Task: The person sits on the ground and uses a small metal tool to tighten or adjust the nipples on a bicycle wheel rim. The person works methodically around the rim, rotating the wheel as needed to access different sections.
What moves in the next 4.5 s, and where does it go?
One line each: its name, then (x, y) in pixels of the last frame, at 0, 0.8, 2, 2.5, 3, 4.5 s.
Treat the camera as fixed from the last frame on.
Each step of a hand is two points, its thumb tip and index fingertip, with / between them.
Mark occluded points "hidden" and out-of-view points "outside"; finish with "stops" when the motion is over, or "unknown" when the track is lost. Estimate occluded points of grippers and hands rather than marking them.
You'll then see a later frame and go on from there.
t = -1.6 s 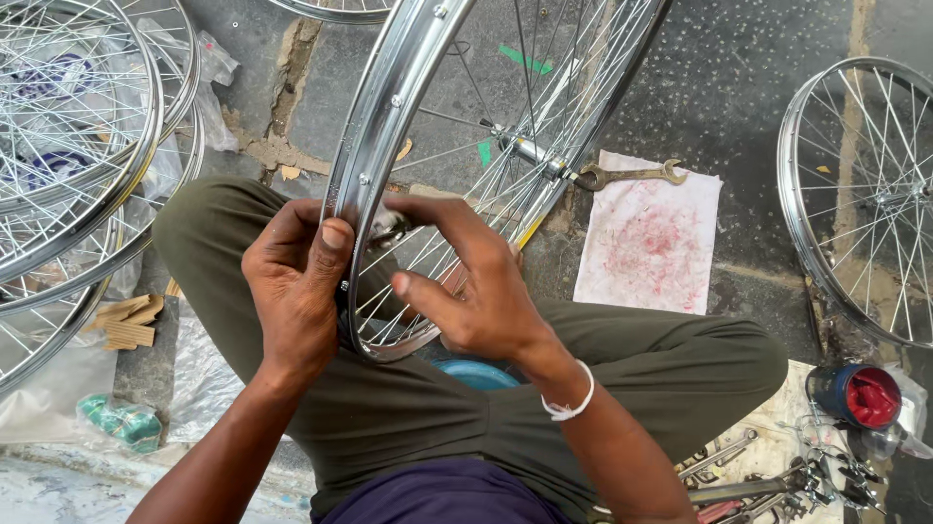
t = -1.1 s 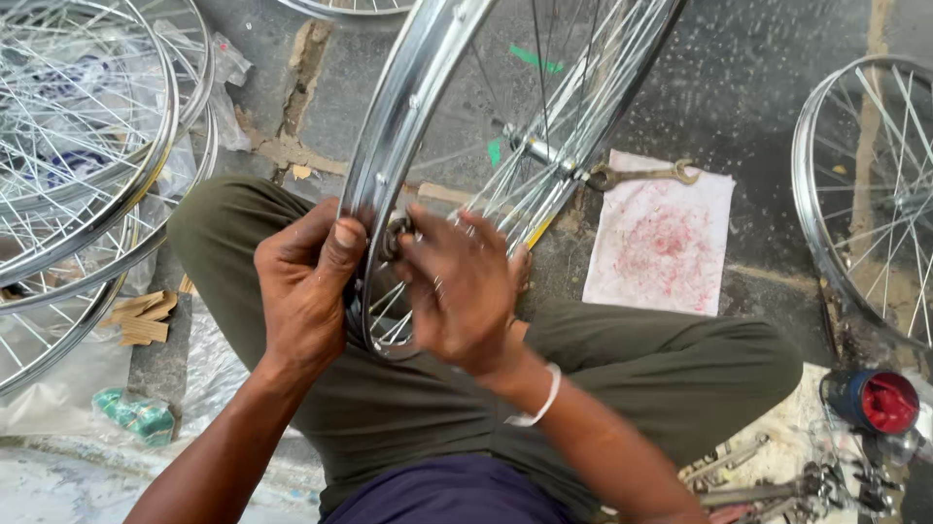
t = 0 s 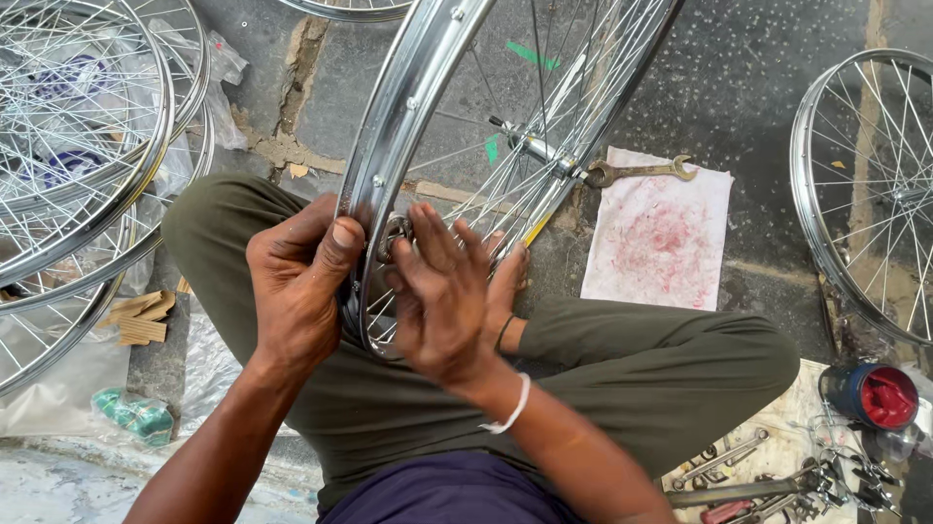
chrome spoked bicycle wheel: (503, 138) (501, 125) (525, 133) (525, 137) (519, 124) (520, 135)
small metal spoke key: (395, 239) (415, 252) (426, 205) (427, 207) (439, 216) hidden
left hand: (353, 232)/(375, 227) (366, 338)/(350, 263) (412, 253)/(378, 174) (412, 257)/(384, 198) (414, 257)/(377, 181) (419, 276)/(398, 202)
right hand: (385, 273)/(397, 242) (425, 243)/(425, 220) (423, 214)/(420, 176) (412, 236)/(396, 178) (413, 216)/(447, 191) (433, 253)/(418, 195)

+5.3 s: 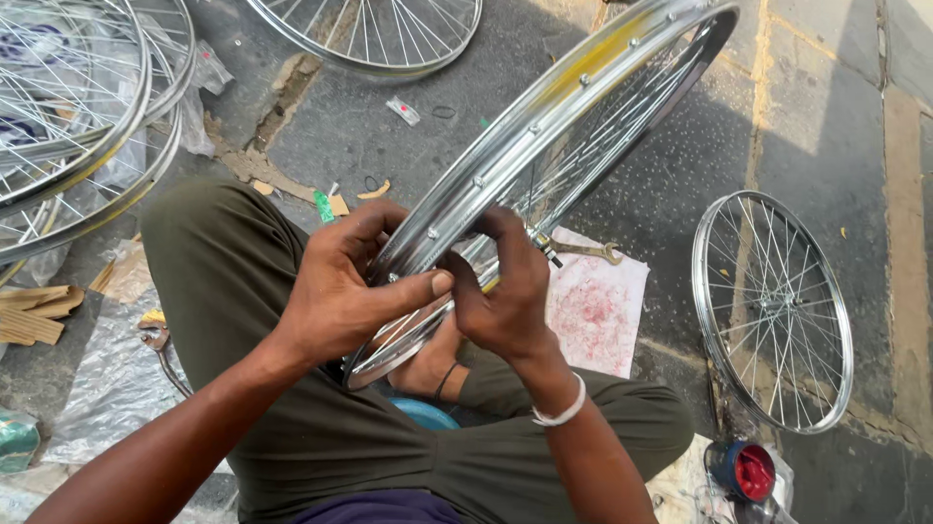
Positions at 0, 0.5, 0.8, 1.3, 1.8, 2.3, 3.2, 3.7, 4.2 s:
chrome spoked bicycle wheel: (536, 189) (535, 182) (530, 185) (528, 187) (536, 195) (529, 203) (522, 177) (528, 184) (531, 195)
left hand: (440, 284)/(433, 238) (438, 276)/(430, 227) (443, 291)/(443, 222) (435, 280)/(418, 221) (422, 319)/(417, 241) (420, 279)/(404, 209) (418, 283)/(404, 219) (430, 305)/(416, 240) (436, 307)/(436, 244)
right hand: (450, 255)/(469, 222) (448, 253)/(459, 212) (420, 266)/(465, 241) (444, 248)/(460, 225) (487, 231)/(493, 212) (426, 260)/(431, 206) (426, 238)/(450, 213) (446, 280)/(439, 234) (417, 286)/(443, 256)

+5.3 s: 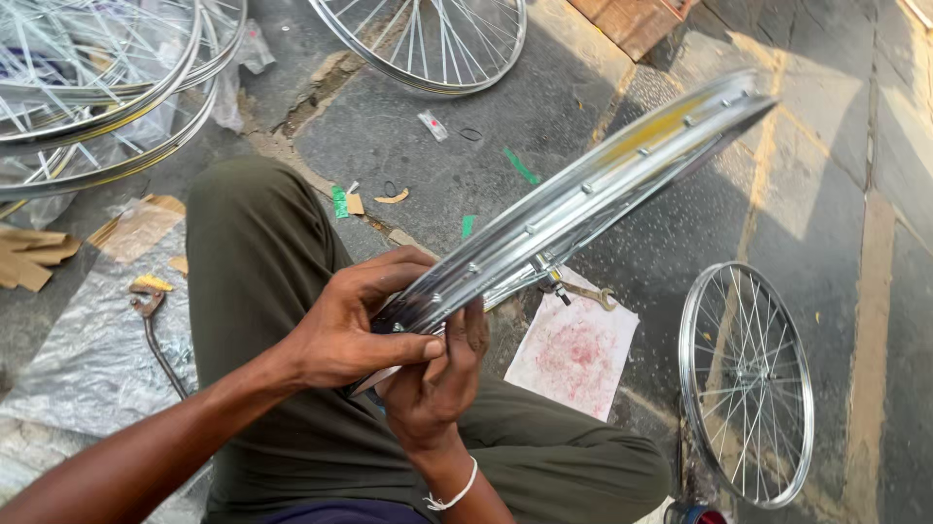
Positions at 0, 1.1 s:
chrome spoked bicycle wheel: (561, 226) (566, 193)
left hand: (437, 352)/(458, 290) (445, 322)/(431, 220)
right hand: (433, 331)/(460, 309) (438, 281)/(454, 258)

